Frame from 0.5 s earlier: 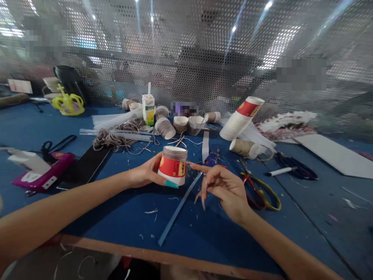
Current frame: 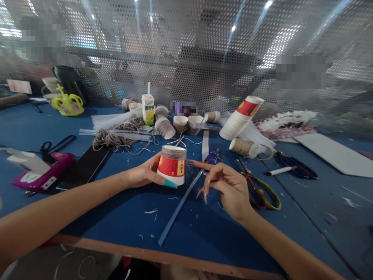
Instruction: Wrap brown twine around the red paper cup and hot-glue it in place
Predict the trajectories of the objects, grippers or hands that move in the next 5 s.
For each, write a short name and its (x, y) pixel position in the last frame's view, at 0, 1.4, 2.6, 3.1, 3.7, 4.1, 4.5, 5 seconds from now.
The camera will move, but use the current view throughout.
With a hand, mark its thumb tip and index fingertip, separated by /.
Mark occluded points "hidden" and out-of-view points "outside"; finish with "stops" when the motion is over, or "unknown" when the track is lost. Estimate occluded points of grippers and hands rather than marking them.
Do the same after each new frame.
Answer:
red paper cup wrapped with twine: (173, 165) (168, 158) (177, 165) (177, 164) (177, 165) (175, 162) stops
left hand: (167, 184)/(177, 157) (168, 182)/(176, 158) (179, 189)/(181, 163) (179, 186)/(178, 159) (182, 184)/(177, 160) (180, 183)/(176, 158) (174, 186)/(180, 162) (172, 180)/(180, 160)
right hand: (208, 182)/(211, 181) (213, 178)/(214, 172) (187, 195)/(204, 193) (195, 191)/(205, 188) (191, 196)/(193, 191) (198, 197)/(201, 191) (199, 197)/(200, 189) (205, 189)/(206, 185)

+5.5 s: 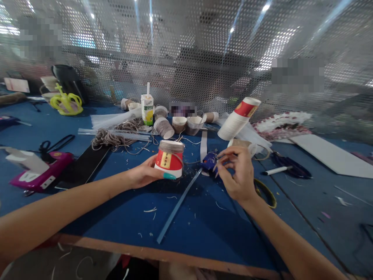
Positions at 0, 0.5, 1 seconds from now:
blue hot glue gun: (211, 163) (212, 166) (238, 146)
left hand: (167, 177)/(176, 159) (165, 173)/(176, 157) (168, 168)/(172, 158)
right hand: (217, 161)/(223, 156) (213, 176)/(219, 168) (224, 148)/(232, 146)

